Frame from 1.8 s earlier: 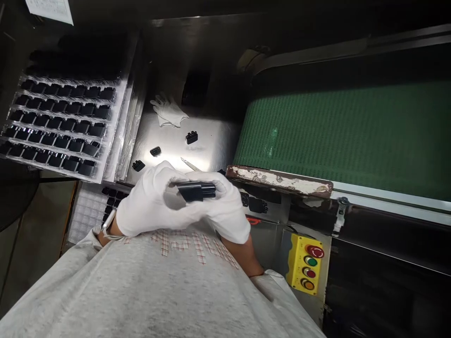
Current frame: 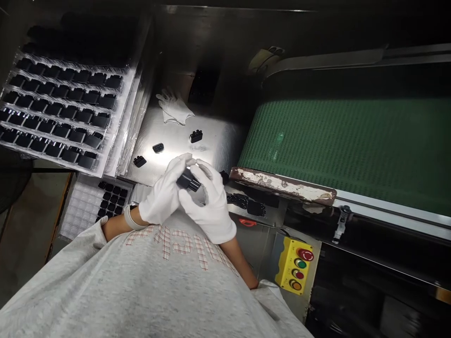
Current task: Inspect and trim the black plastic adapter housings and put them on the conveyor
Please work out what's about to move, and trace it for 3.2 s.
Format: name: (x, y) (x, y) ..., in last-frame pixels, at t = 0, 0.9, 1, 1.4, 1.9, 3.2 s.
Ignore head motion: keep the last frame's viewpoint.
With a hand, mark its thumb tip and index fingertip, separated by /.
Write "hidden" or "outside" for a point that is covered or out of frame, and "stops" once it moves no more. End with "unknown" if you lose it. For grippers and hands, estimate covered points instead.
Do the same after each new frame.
black plastic adapter housing: (189, 181) (203, 187) (203, 187) (193, 178) (197, 189) (199, 190)
left hand: (189, 166)/(194, 159) (213, 206)/(204, 164) (215, 207)/(206, 166) (199, 177)/(198, 161) unknown
right hand: (182, 192)/(192, 167) (186, 196)/(200, 182) (188, 195)/(199, 182) (192, 185)/(196, 185) (199, 180)/(203, 192) (197, 189)/(195, 182)

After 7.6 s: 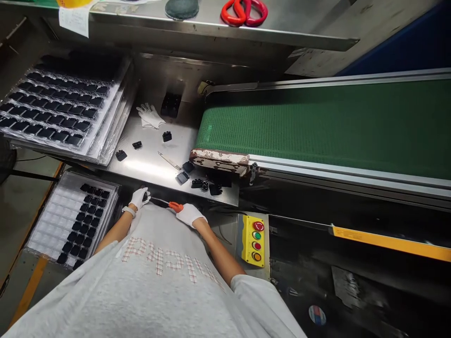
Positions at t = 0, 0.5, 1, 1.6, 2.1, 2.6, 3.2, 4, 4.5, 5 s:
right hand: (172, 214)/(173, 209) (172, 216)/(177, 216) stops

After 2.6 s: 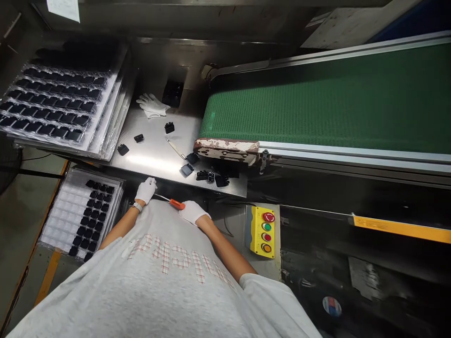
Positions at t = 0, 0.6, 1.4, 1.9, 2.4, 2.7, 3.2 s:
left hand: (155, 180)/(154, 181) (150, 176)/(153, 177) (145, 178)/(147, 178) (148, 176)/(151, 176) stops

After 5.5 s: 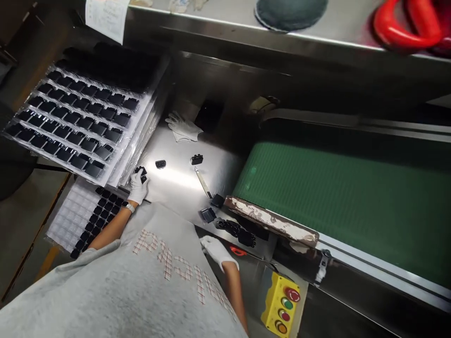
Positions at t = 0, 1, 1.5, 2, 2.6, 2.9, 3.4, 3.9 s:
black plastic adapter housing: (143, 177) (164, 172) (178, 196) (171, 204) (168, 193) (167, 201) (167, 204) (166, 205)
left hand: (148, 180)/(142, 170) (157, 180)/(153, 167) (172, 203)/(176, 182) (169, 209)/(169, 193) (170, 196)/(167, 190) (157, 186)/(170, 194) (160, 189)/(171, 191) (159, 190)/(171, 188)

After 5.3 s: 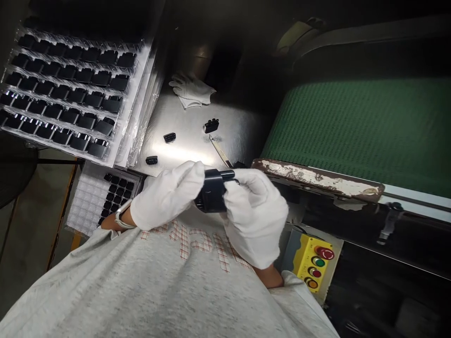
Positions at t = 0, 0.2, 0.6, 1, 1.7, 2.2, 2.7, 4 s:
black plastic adapter housing: (214, 190) (212, 191) (210, 188) (207, 187) (206, 180) (208, 179) (206, 178) (159, 151)
left hand: (202, 164)/(206, 189) (217, 175)/(215, 178) (226, 199)/(213, 173) (230, 205)/(216, 167) (203, 174)/(222, 172) (212, 181)/(216, 163) (222, 176)/(212, 165) (161, 156)/(160, 152)
right hand: (218, 176)/(217, 183) (221, 178)/(222, 184) (220, 178)/(217, 183) (221, 174)/(213, 181) (218, 166)/(217, 176) (216, 169)/(216, 176) (214, 168)/(215, 174) (174, 149)/(167, 145)

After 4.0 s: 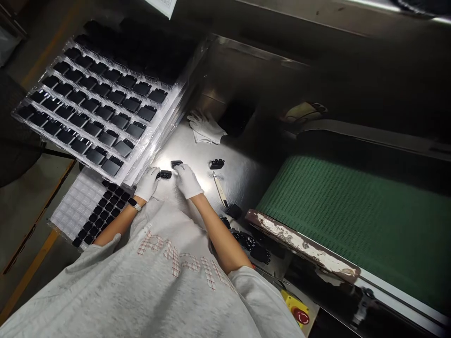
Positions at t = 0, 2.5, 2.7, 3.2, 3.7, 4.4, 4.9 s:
black plastic adapter housing: (216, 164) (174, 164) (174, 164) (173, 160) stops
black plastic adapter housing: (233, 211) (233, 211) (233, 211) (233, 211) (234, 205) (211, 207) (246, 245)
left hand: (165, 180)/(165, 174) (160, 174)/(158, 166) (167, 176)/(162, 162) (168, 170)/(164, 157) (195, 186)/(192, 167) (210, 198)/(211, 199) (230, 264)/(251, 228)
right hand: (178, 174)/(172, 167) (166, 166)/(168, 165) (170, 172)/(169, 164) (174, 167)/(171, 160) (227, 205)/(231, 207) (195, 209)/(201, 193) (262, 262)/(213, 256)

